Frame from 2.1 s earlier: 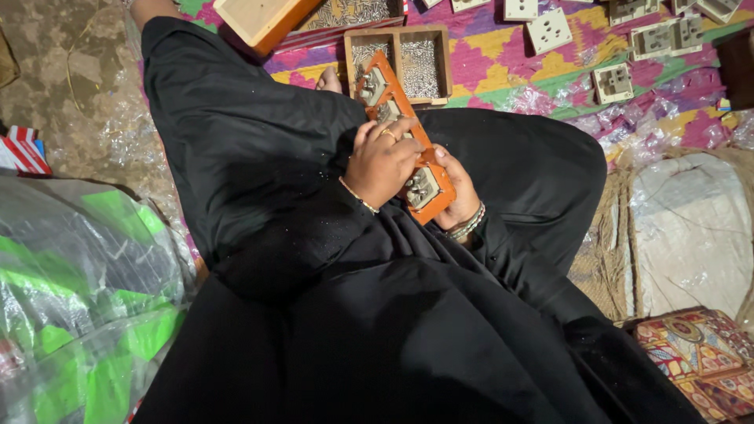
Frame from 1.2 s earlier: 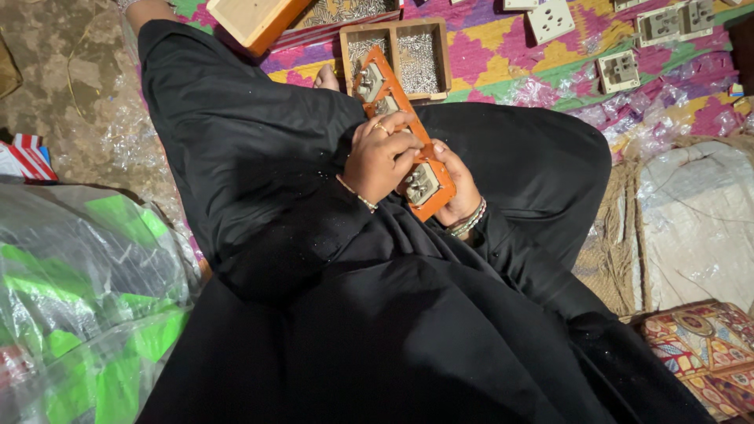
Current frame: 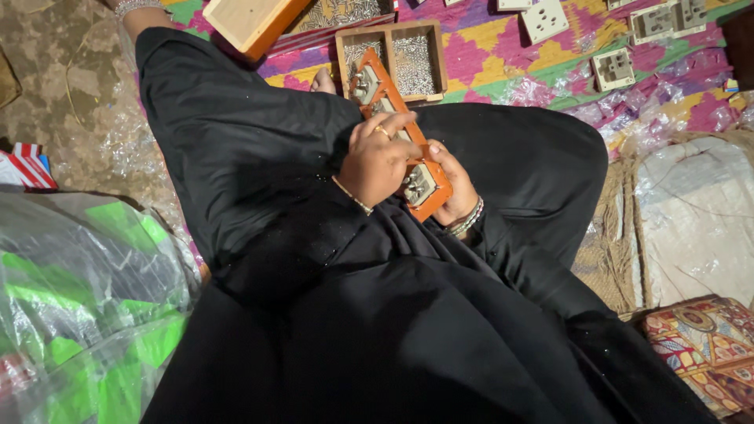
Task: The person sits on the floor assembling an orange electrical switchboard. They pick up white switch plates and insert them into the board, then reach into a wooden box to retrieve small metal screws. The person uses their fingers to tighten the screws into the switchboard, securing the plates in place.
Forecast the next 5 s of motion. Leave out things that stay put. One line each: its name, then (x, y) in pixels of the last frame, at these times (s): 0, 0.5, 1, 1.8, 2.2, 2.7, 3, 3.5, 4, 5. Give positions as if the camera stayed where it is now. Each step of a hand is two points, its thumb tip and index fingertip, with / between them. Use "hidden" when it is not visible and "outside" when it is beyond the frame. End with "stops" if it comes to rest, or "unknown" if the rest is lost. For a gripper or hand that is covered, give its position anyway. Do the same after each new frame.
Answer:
orange switchboard with white switch plates: (401, 134) (401, 135) (400, 136) (369, 126) (364, 110) (358, 100) (380, 85) (465, 62) (469, 67) (450, 80)
left hand: (405, 153)/(417, 155) (406, 155)/(416, 156) (404, 150)/(416, 144) (384, 148)/(378, 167) (376, 152)/(382, 153) (373, 145)/(381, 146) (405, 125)/(402, 130) (394, 104)/(390, 101) (411, 89)/(410, 89) (411, 112)/(409, 112)
right hand: (434, 146)/(420, 144) (435, 145)/(422, 146) (434, 147)/(420, 146) (389, 202)/(394, 164) (388, 202)/(412, 125) (392, 192)/(415, 129) (407, 175)/(416, 131) (479, 128)/(449, 121) (482, 129)/(446, 124) (490, 120)/(429, 120)

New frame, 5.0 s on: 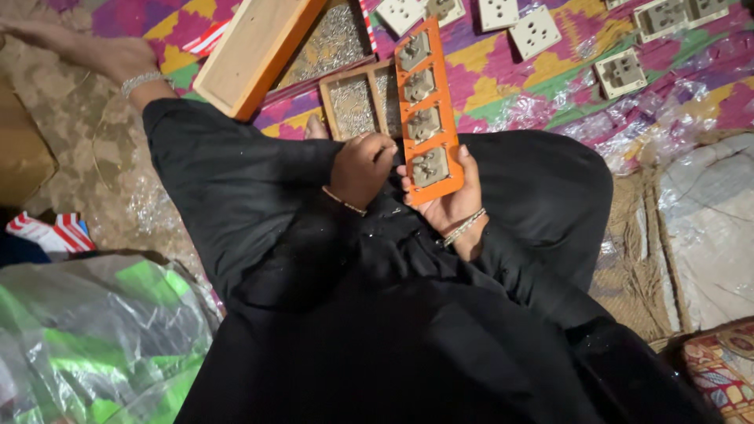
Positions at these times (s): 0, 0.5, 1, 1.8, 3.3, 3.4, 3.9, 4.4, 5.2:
orange switchboard with white switch plates: (425, 112) (413, 121) (413, 122) (409, 124) (397, 121) stops
right hand: (469, 144)/(412, 150) (460, 147)/(403, 158) (459, 147)/(404, 159) (451, 141)/(401, 155) (444, 145)/(395, 156) stops

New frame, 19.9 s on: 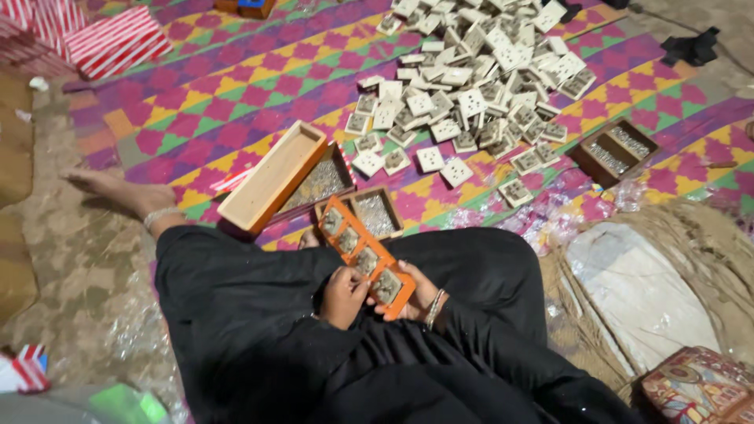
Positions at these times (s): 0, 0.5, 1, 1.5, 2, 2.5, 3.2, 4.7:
left hand: (367, 280)/(359, 279) (355, 286)/(352, 284) (368, 281)/(362, 283) (361, 289)/(355, 289) (353, 282)/(349, 279) (391, 296)/(382, 274) (390, 297)/(385, 279) (387, 313)/(380, 293)
right hand: (403, 257)/(370, 278) (401, 265)/(365, 284) (408, 264)/(374, 282) (400, 268)/(367, 284) (400, 271)/(369, 288) (403, 273)/(372, 283) (393, 275)/(372, 290) (409, 270)/(372, 279)

